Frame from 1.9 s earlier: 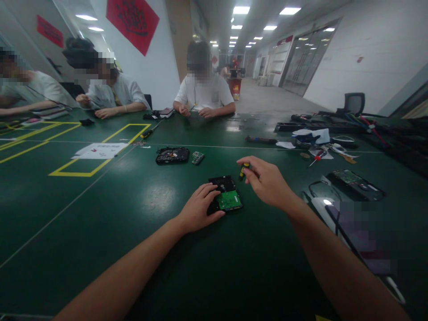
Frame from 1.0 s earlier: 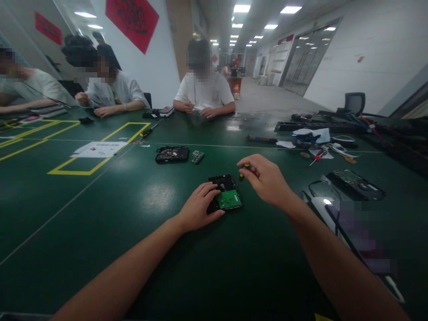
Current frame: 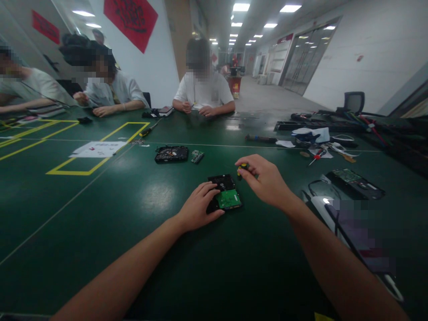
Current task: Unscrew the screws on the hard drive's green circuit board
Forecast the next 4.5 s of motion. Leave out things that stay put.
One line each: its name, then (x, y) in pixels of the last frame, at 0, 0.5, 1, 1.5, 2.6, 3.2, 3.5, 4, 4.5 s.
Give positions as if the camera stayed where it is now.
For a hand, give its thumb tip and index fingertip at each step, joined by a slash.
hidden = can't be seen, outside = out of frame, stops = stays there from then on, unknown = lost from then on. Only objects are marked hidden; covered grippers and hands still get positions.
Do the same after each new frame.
right hand: (242, 170)/(236, 166) (245, 167)/(239, 160) (242, 167)/(240, 163) (243, 168)/(235, 159) (241, 168)/(237, 158) (239, 167)/(232, 157) (237, 165)/(235, 156) (237, 168)/(239, 152) (238, 167)/(243, 150)

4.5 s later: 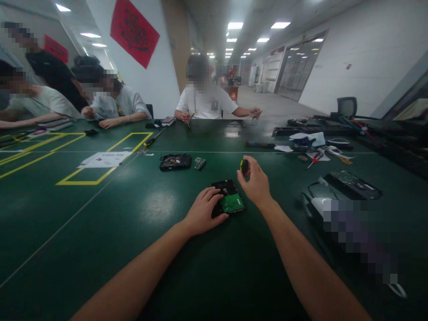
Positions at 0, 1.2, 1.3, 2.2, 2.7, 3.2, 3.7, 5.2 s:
right hand: (240, 171)/(243, 156) (239, 174)/(239, 162) (240, 175)/(239, 161) (240, 174)/(241, 161) (238, 171)/(238, 160) stops

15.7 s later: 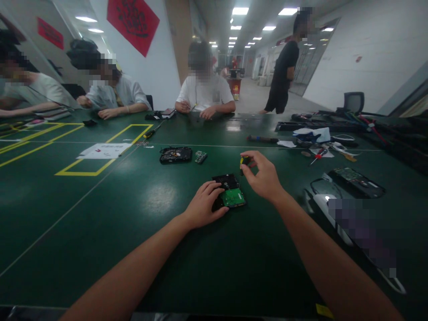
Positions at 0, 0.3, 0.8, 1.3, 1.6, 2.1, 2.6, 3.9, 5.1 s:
left hand: (226, 209)/(227, 190) (226, 209)/(227, 190) (226, 210)/(226, 188) (224, 215)/(221, 177) (223, 217)/(221, 179) (223, 215)/(218, 185) (227, 218)/(234, 198) (230, 214)/(235, 199) (230, 215)/(234, 199)

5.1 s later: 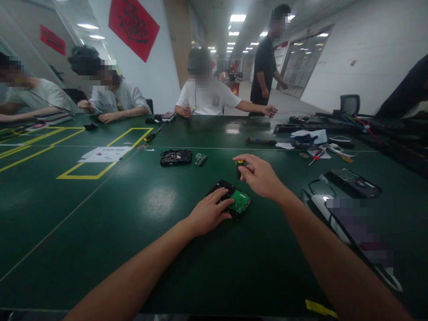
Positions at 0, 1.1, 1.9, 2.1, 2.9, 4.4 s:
left hand: (230, 216)/(234, 200) (230, 215)/(235, 200) (230, 215)/(234, 200) (230, 215)/(234, 200) (230, 215)/(235, 200) (236, 216)/(227, 180)

